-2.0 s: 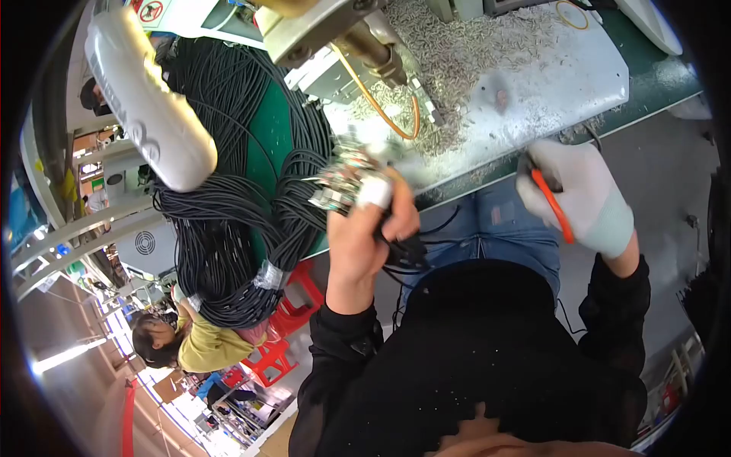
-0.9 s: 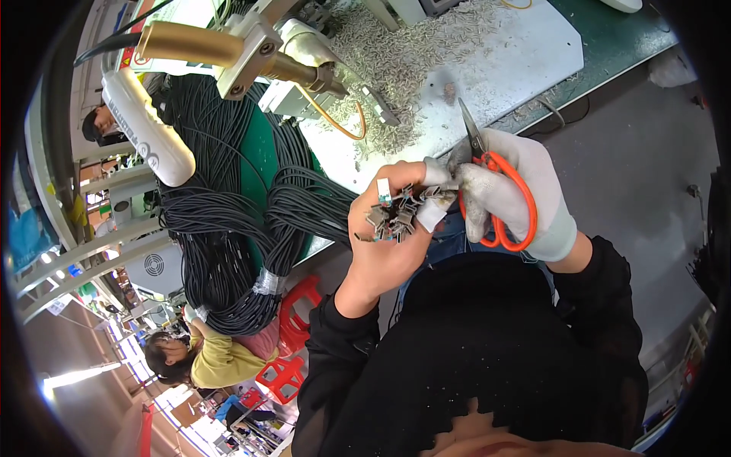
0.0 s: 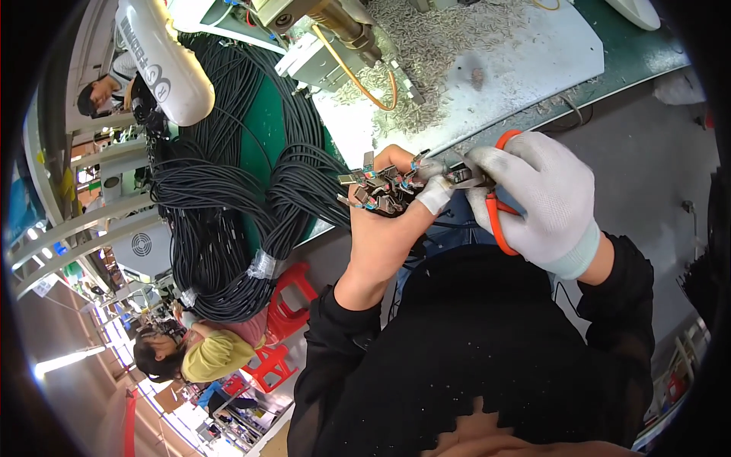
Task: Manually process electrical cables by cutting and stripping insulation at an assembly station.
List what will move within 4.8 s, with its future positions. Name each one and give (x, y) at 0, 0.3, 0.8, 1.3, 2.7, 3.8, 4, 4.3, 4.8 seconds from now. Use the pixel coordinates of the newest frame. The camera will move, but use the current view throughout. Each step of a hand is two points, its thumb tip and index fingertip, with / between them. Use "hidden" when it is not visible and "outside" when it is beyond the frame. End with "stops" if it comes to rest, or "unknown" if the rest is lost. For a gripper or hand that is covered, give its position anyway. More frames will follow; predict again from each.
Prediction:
orange-handled scissors: (491, 197) (496, 209) (497, 202) (472, 202) (431, 66) (567, 173) (494, 226) (506, 199) (537, 224)
bundle of black cables with metal connectors: (385, 191) (399, 195) (420, 189) (389, 172) (361, 131) (321, 167) (322, 162) (429, 209) (456, 208)
left hand: (444, 186)/(423, 172) (455, 184)/(432, 177) (463, 176)/(442, 173) (432, 164)/(424, 161) (392, 92)/(379, 85) (345, 150)/(341, 138) (343, 147)/(347, 137) (433, 186)/(429, 168) (486, 228)/(481, 209)
right hand: (483, 183)/(482, 153) (501, 200)/(494, 175) (488, 192)/(491, 178) (454, 198)/(455, 198) (404, 76)/(423, 88) (550, 161)/(554, 156) (497, 201)/(492, 188) (487, 206)/(494, 212) (498, 227)/(517, 216)

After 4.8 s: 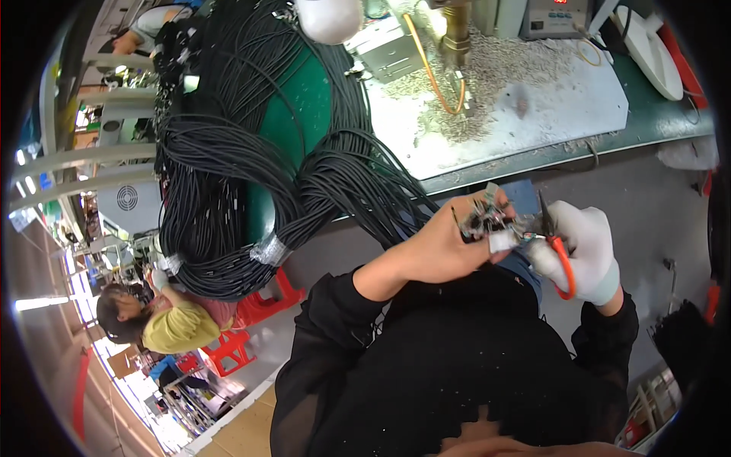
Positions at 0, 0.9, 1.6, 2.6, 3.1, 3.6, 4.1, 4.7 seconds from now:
orange-handled scissors: (555, 243) (534, 251) (514, 222) (499, 235) (491, 221) (489, 227) (509, 103) (487, 85)
bundle of black cables with metal connectors: (484, 219) (469, 280) (420, 206) (427, 229) (419, 208) (414, 188) (403, 113) (409, 117)
left hand: (509, 241)/(507, 224) (484, 276)/(503, 262) (466, 212)/(457, 193) (472, 215)/(458, 189) (464, 201)/(445, 187) (460, 199)/(444, 184) (435, 110)/(431, 106) (442, 98)/(435, 101)
right hand: (523, 242)/(538, 235) (519, 238)/(520, 264) (507, 213)/(512, 190) (485, 231)/(488, 213) (492, 210)/(491, 185) (473, 227)/(474, 218) (485, 98)/(495, 118) (462, 84)/(479, 101)

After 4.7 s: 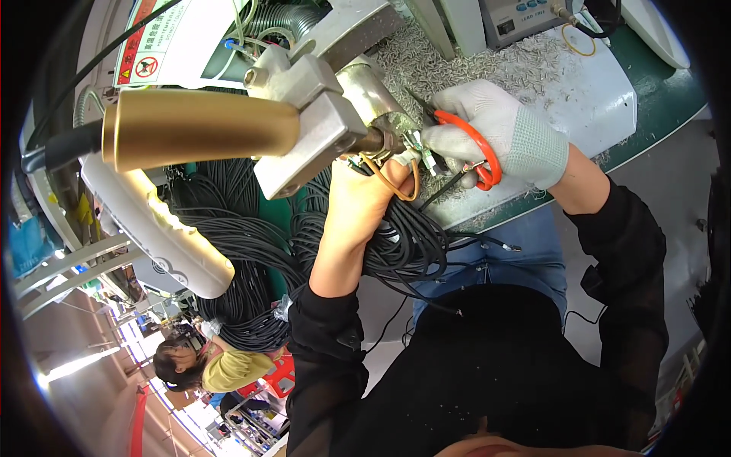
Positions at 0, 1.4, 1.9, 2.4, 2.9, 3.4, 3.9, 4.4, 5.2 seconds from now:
orange-handled scissors: (457, 128) (505, 176) (455, 293) (435, 264) (509, 272) (527, 267) (536, 307) (498, 307) (497, 287)
bundle of black cables with metal connectors: (377, 189) (352, 195) (317, 269) (326, 298) (446, 297) (454, 319) (459, 332) (420, 284) (410, 269)
left hand: (409, 158)/(403, 161) (379, 174)/(395, 180) (315, 251)/(327, 250) (344, 320)/(354, 298) (476, 318)/(482, 291) (461, 307)/(483, 293) (480, 315)/(493, 306) (458, 294)/(457, 272) (460, 265)/(442, 251)
right hand: (425, 138)/(451, 148) (484, 179)/(493, 176) (451, 288)/(442, 254) (428, 255)/(430, 245) (496, 277)/(493, 267) (506, 270)/(509, 281) (518, 297)/(527, 320) (479, 298)/(485, 290) (486, 281)/(487, 265)

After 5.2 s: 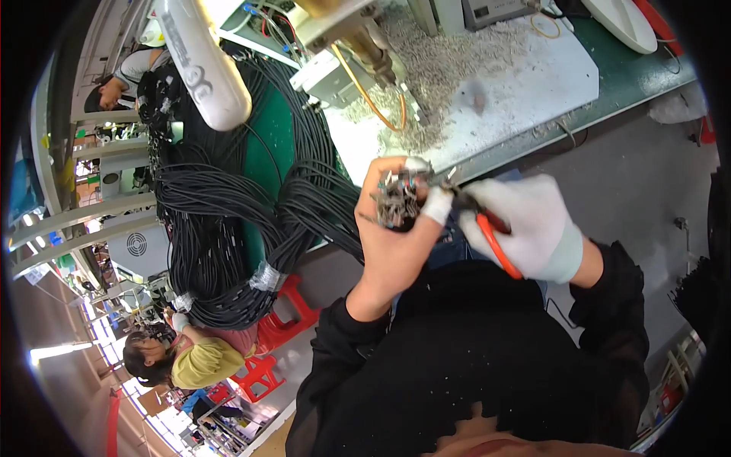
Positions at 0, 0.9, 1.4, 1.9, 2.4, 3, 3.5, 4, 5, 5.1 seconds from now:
orange-handled scissors: (483, 222) (486, 223) (463, 218) (443, 93) (435, 88) (434, 90) (442, 98) (540, 176) (541, 199) (544, 197)
bundle of black cables with metal connectors: (399, 201) (420, 185) (396, 187) (360, 130) (368, 141) (375, 173) (360, 126) (379, 186) (493, 232) (496, 236)
left hand: (446, 196)/(429, 182) (439, 186)/(432, 177) (425, 186)/(421, 181) (382, 119)/(381, 125) (396, 115)/(390, 127) (395, 119)/(385, 121) (393, 116)/(398, 123) (403, 177)/(407, 160) (484, 246)/(509, 227) (487, 244)/(511, 226)
right hand: (471, 218)/(472, 198) (460, 203)/(454, 191) (447, 205)/(450, 201) (424, 90)/(443, 106) (412, 96)/(433, 108) (417, 104)/(427, 103) (426, 104)/(440, 112) (520, 159)/(525, 158) (516, 171)/(510, 187) (524, 166)/(516, 182)

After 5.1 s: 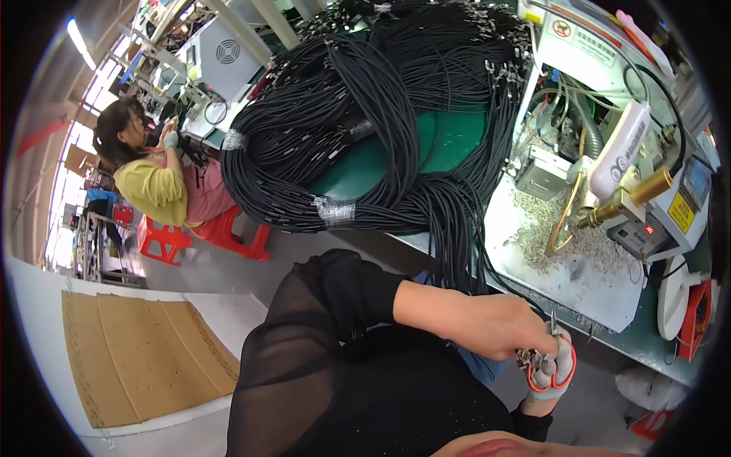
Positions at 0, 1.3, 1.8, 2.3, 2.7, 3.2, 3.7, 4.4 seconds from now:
orange-handled scissors: (553, 356) (555, 338) (533, 309) (524, 323) (532, 328) (524, 319) (577, 277) (574, 247)
bundle of black cables with metal connectors: (530, 353) (526, 282) (499, 255) (498, 261) (510, 268) (506, 266) (519, 214) (524, 222)
left hand: (519, 353)/(544, 355) (535, 311)/(535, 298) (526, 280)/(523, 274) (528, 286)/(530, 267) (527, 289)/(528, 274) (526, 289)/(523, 278) (534, 233)/(531, 230) (543, 234)/(537, 234)
right hand: (561, 330)/(546, 334) (553, 319)/(565, 305) (533, 305)/(550, 284) (521, 314)/(532, 299) (522, 317)/(533, 300) (522, 307)/(528, 298) (575, 263)/(563, 275) (566, 238)/(561, 255)

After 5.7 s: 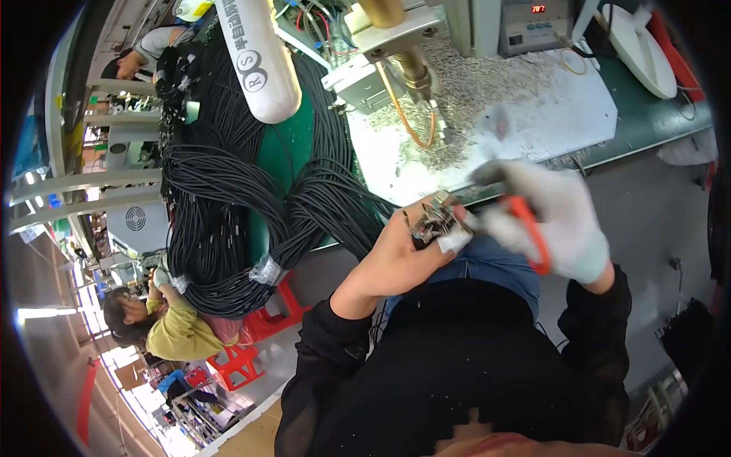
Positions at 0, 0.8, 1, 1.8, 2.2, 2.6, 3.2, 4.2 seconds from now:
orange-handled scissors: (520, 219) (528, 264) (513, 233) (544, 232) (548, 227) (494, 272) (525, 254) (534, 223)
bundle of black cables with metal connectors: (435, 223) (465, 262) (445, 214) (465, 218) (476, 211) (517, 245) (520, 244) (439, 185)
left hand: (457, 235)/(462, 217) (484, 278)/(500, 266) (474, 238)/(479, 208) (487, 243)/(484, 222) (494, 240)/(492, 219) (523, 265)/(526, 243) (516, 282)/(521, 263) (460, 192)/(457, 190)
right hand: (505, 201)/(507, 190) (497, 255)/(501, 258) (499, 216)/(502, 211) (531, 209)/(520, 199) (530, 213)/(522, 200) (490, 268)/(469, 257) (504, 256)/(496, 233) (512, 202)/(509, 172)

